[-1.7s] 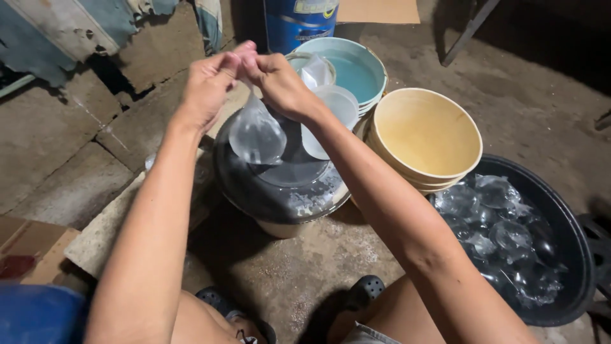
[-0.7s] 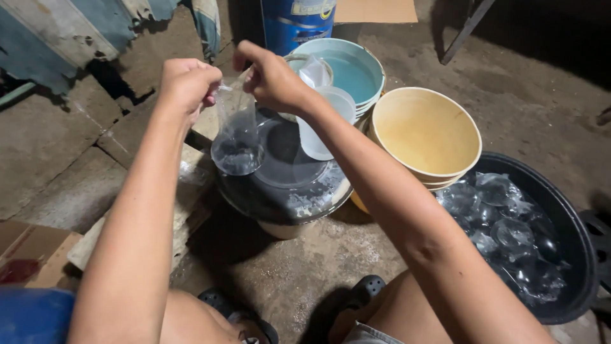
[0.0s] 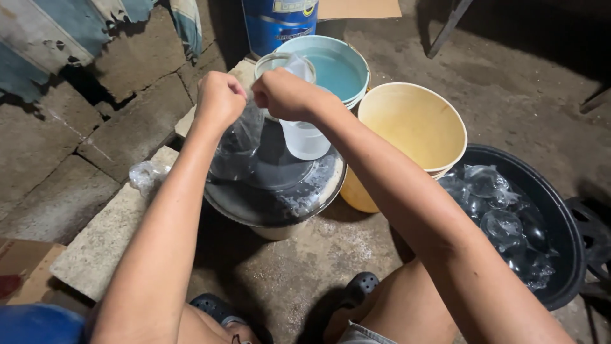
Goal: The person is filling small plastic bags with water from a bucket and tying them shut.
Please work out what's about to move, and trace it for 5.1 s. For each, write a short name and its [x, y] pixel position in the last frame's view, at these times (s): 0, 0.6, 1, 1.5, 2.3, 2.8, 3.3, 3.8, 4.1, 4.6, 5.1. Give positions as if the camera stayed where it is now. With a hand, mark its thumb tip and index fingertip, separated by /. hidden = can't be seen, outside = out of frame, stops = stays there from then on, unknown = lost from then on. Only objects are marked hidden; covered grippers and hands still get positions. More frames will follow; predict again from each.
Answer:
clear plastic water bag: [237, 148] [252, 150] [263, 153] [272, 150] [274, 143] [270, 136] [266, 134] [265, 131] [267, 132] [266, 134] [260, 134]
translucent plastic cup: [307, 132] [312, 120] [333, 99] [335, 95] [346, 88] [351, 73] [350, 59] [348, 50] [350, 45] [347, 35] [339, 31]
left hand: [238, 94]/[242, 95] [259, 105]/[263, 102] [279, 116]/[280, 104] [288, 120]/[289, 106] [293, 119]/[290, 100] [289, 107]/[288, 90] [288, 100]/[285, 84] [288, 97]/[286, 84] [289, 98]/[288, 83] [291, 99]/[289, 83] [288, 94]/[283, 79]
right hand: [274, 102]/[264, 106] [334, 106]/[333, 97] [349, 73]/[347, 57] [336, 69]/[328, 53] [330, 58]/[320, 39] [325, 41]/[320, 30] [315, 24]/[313, 17] [307, 15]/[306, 14] [301, 13]/[300, 15] [285, 18]/[287, 13] [306, 15]/outside

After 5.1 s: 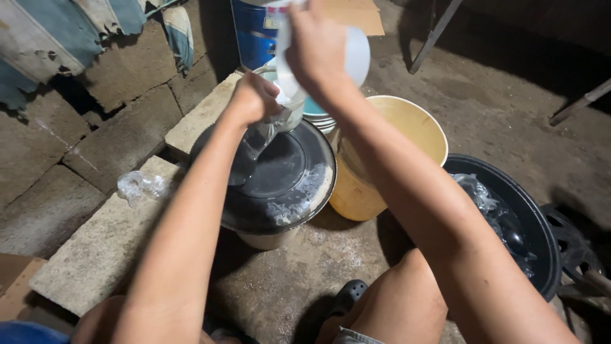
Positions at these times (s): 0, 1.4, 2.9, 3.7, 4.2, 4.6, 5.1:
clear plastic water bag: [251, 150] [245, 142] [243, 137] [248, 140] [252, 138] [233, 132] [232, 136]
translucent plastic cup: [329, 55] [306, 119] stops
left hand: [280, 111]/[274, 97] [238, 89]/[230, 67] [229, 91]/[242, 66] [239, 137]/[244, 95] [236, 137]/[232, 112] [261, 149]/[233, 120] [261, 147]/[224, 123]
right hand: [298, 38]/[291, 12] [255, 84]/[258, 83] [235, 87]/[238, 103] [233, 49]/[236, 69] [213, 52]/[217, 72] [197, 57]/[198, 81] [191, 70]/[195, 92]

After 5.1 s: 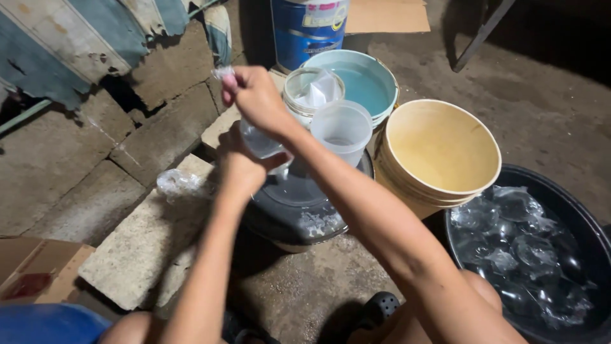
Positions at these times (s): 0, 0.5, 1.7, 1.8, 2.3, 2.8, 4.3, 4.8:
clear plastic water bag: [261, 142] [260, 139] [263, 174] [262, 169] [270, 152] [268, 164] [280, 169] [264, 164]
left hand: [290, 155]/[253, 128] [286, 152]/[246, 124] [264, 168]/[273, 135] [275, 162]/[271, 127] [278, 151]/[245, 113] [271, 134]/[260, 118] [267, 166]/[269, 160] [254, 135]/[258, 137]
right hand: [223, 75]/[226, 97] [220, 69]/[224, 92] [225, 87]/[242, 111] [232, 82]/[235, 106] [254, 90]/[249, 108] [245, 102]/[246, 124] [248, 152]/[237, 158] [255, 116]/[250, 123]

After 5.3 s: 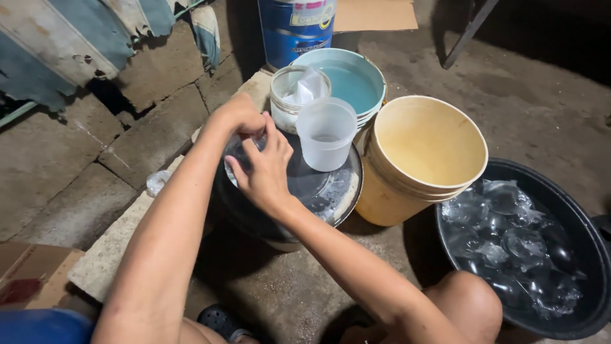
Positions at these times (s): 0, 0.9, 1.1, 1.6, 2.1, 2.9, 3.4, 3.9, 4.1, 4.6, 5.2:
clear plastic water bag: [243, 155] [263, 166] [266, 166] [256, 164] [256, 165] [259, 166] [257, 166] [251, 167] stops
left hand: [260, 132]/[251, 129] [253, 134]/[254, 127] [254, 137]/[253, 127] [248, 135]/[245, 130] [245, 135]/[244, 129] [242, 133]/[245, 126] [241, 134]/[244, 127] [244, 132]/[231, 114] [247, 135]/[242, 118] [246, 130]/[234, 120] [247, 129]/[239, 111]
right hand: [231, 160]/[242, 137] [256, 127]/[260, 125] [259, 128]/[262, 123] [258, 127]/[257, 125] [251, 129]/[250, 130] [248, 127]/[258, 119] [246, 129]/[262, 121] [247, 136]/[266, 122] stops

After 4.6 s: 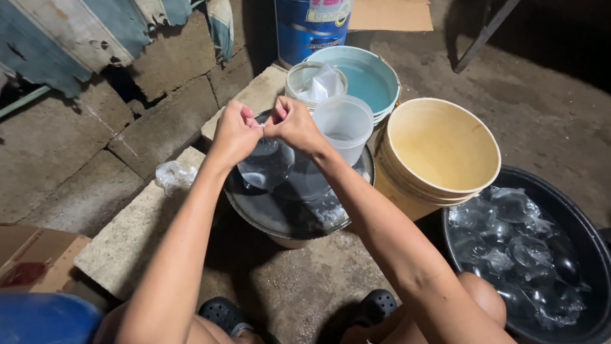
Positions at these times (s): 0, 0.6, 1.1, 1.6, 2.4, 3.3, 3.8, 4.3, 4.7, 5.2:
clear plastic water bag: [266, 162] [265, 162] [258, 163] [259, 165] [260, 167] [266, 168] [273, 165] [412, 170] [537, 194] [501, 203]
left hand: [260, 126]/[249, 115] [261, 124]/[255, 106] [251, 126]/[241, 108] [251, 124]/[243, 112] [254, 124]/[251, 125] [259, 133]/[249, 132] [287, 166]/[272, 133] [446, 169]/[428, 142] [576, 192]/[561, 162] [512, 191]/[505, 168]
right hand: [265, 129]/[285, 118] [265, 129]/[285, 116] [255, 135]/[256, 134] [257, 130]/[260, 130] [253, 120]/[254, 119] [258, 99]/[262, 106] [283, 101]/[281, 99] [465, 69]/[460, 76] outside/[603, 121] [548, 156]/[544, 158]

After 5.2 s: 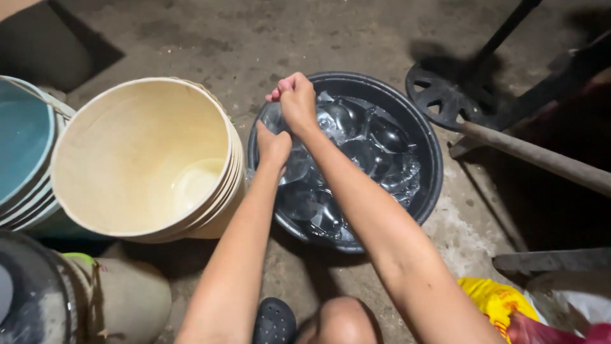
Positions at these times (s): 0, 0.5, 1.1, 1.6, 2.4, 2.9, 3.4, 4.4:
clear plastic water bag: [289, 148] [285, 146] [269, 133] [269, 133] [269, 133] hidden hidden hidden
translucent plastic cup: outside outside outside outside outside outside [4, 137] outside
left hand: [285, 134]/[267, 112] [283, 156]/[259, 132] [289, 149]/[278, 124] [94, 138]/[94, 136] outside outside outside outside
right hand: [282, 80]/[280, 86] [289, 114]/[288, 119] [283, 121]/[285, 122] [95, 120]/[105, 114] outside outside outside outside

